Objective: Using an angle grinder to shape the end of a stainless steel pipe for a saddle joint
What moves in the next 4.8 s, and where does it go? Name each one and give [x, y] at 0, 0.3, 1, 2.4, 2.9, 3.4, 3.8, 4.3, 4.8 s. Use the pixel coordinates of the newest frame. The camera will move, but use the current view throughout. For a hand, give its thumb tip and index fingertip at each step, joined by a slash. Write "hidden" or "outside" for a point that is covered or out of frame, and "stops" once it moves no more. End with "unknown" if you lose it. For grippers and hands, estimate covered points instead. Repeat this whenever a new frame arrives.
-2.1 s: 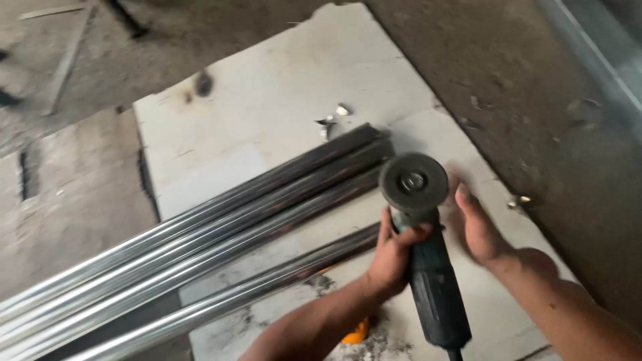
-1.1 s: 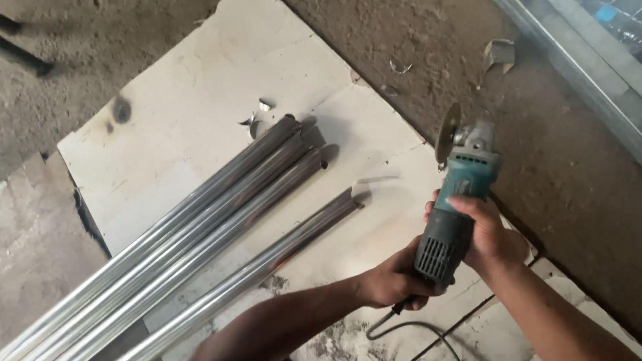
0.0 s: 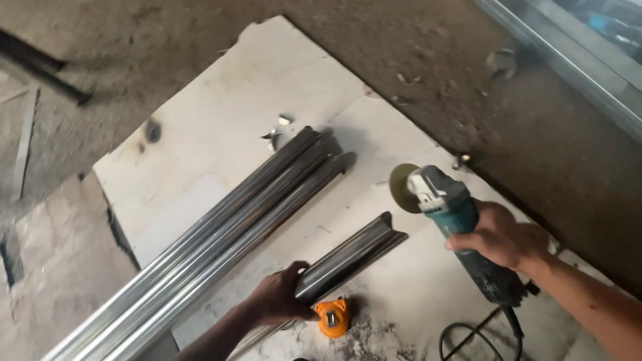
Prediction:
teal corded angle grinder: [458, 229] [470, 239] [458, 242] [459, 240] [438, 213] [421, 193] [466, 239] [473, 234] [457, 228]
notched stainless steel pipe: [321, 281] [339, 275] [342, 275] [334, 283] outside outside [331, 272] [324, 263] [313, 264]
left hand: [316, 318]/[309, 265] [308, 325]/[304, 284] [305, 324]/[304, 283] [310, 324]/[307, 286] [322, 266]/[314, 261] [316, 277]/[312, 276] [334, 297]/[317, 271] [311, 288]/[307, 267] [312, 283]/[307, 264]
right hand: [447, 242]/[466, 237] [457, 261]/[476, 256] [447, 264]/[455, 248] [448, 258]/[479, 249] unknown

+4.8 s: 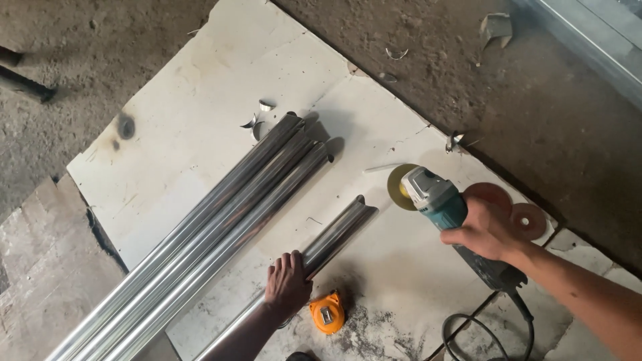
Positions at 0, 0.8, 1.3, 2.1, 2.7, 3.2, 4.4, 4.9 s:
teal corded angle grinder: [453, 221] [465, 227] [455, 228] [452, 231] [452, 232] [453, 235] stops
notched stainless steel pipe: [303, 266] [321, 268] [311, 263] [316, 269] [313, 267] [311, 263] stops
left hand: [306, 280]/[299, 261] [319, 291]/[308, 271] [297, 309]/[288, 267] [300, 314]/[288, 270] [298, 312]/[285, 269] [297, 309]/[283, 268] [297, 305]/[282, 264] [296, 303]/[284, 265]
right hand: [444, 240]/[463, 230] [456, 244]/[476, 233] [441, 242]/[458, 234] [441, 244]/[462, 233] [442, 249]/[469, 232] [440, 253]/[474, 238] [435, 249]/[445, 245] [437, 251]/[454, 240]

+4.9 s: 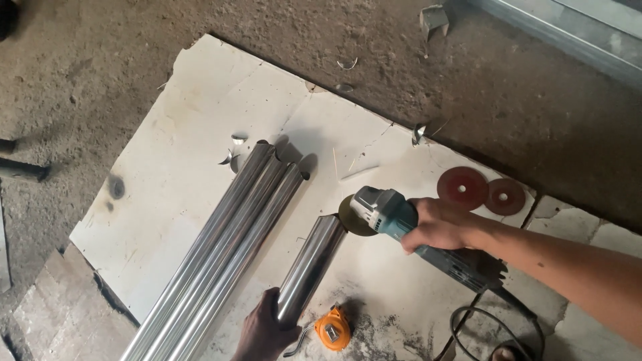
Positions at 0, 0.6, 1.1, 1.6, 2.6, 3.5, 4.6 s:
teal corded angle grinder: [415, 234] [419, 221] [419, 219] [425, 214] [395, 219] [390, 224] [388, 220]
notched stainless steel pipe: [304, 281] [308, 285] [309, 286] [316, 286] [315, 289] stops
left hand: [296, 327]/[279, 292] [301, 336]/[283, 297] [298, 340]/[287, 301] [301, 341]/[289, 295] [302, 339]/[286, 306] [294, 330]/[283, 303] [312, 325]/[283, 307]
right hand: [407, 250]/[420, 237] [412, 240]/[417, 223] [411, 239]/[424, 221] [417, 234]/[421, 217] [400, 249]/[398, 226] [395, 252]/[391, 227] [390, 248]/[387, 224]

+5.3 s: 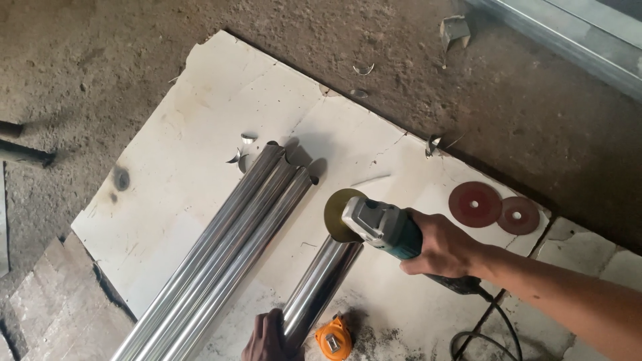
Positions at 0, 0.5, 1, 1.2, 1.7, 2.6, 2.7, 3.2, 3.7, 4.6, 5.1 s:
teal corded angle grinder: [401, 237] [402, 229] [437, 232] [439, 234] [431, 239] [431, 254] stops
left hand: [298, 345]/[284, 313] [300, 343]/[286, 306] [314, 314]/[304, 290] [314, 316]/[304, 296] [312, 331]/[300, 312] [305, 330]/[297, 312] stops
right hand: [403, 267]/[399, 243] [409, 259]/[403, 233] [432, 252]/[441, 238] [433, 254]/[442, 240] [421, 256]/[426, 239] [419, 270]/[431, 254] [420, 270]/[428, 252] [419, 270]/[433, 250] [417, 269]/[430, 251] [416, 271]/[431, 255] [414, 270]/[426, 255]

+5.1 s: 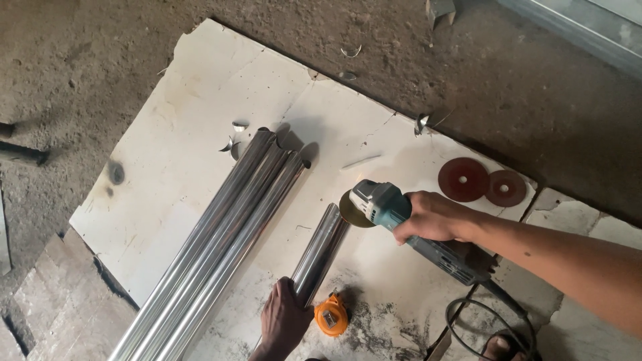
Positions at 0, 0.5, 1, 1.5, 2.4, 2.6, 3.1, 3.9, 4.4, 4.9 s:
teal corded angle grinder: [412, 227] [411, 228] [412, 228] [414, 224] [412, 228] [411, 228] [414, 227] [420, 214] [415, 215] [413, 216]
right hand: [401, 241]/[412, 226] [399, 242]/[414, 225] [402, 242]/[414, 228] [403, 242]/[410, 225] [402, 244]/[415, 226] [400, 244]/[414, 228] [404, 245]/[415, 226] [411, 232]/[417, 215] [406, 234]/[410, 214] [410, 238]/[414, 218]

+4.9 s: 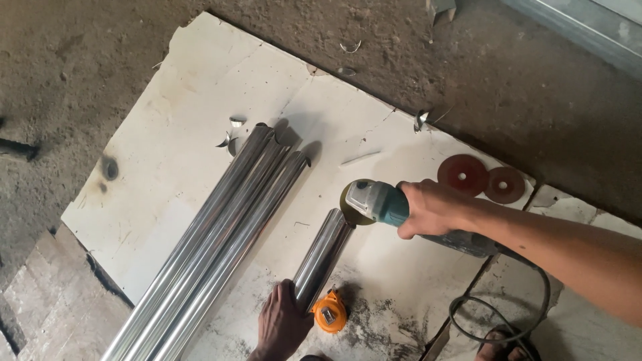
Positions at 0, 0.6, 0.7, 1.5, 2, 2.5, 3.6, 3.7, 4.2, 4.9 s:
teal corded angle grinder: [413, 213] [413, 214] [413, 214] [407, 205] [407, 205] [405, 209] [419, 209] [421, 209] [418, 212] [433, 207]
right hand: [410, 234]/[414, 214] [413, 235]/[416, 213] [413, 235]/[415, 213] [410, 226]/[408, 202] [409, 228]/[408, 202] [415, 229]/[406, 203] [415, 230]/[416, 207] [418, 228]/[420, 207] [412, 232]/[414, 211] [428, 228]/[432, 208]

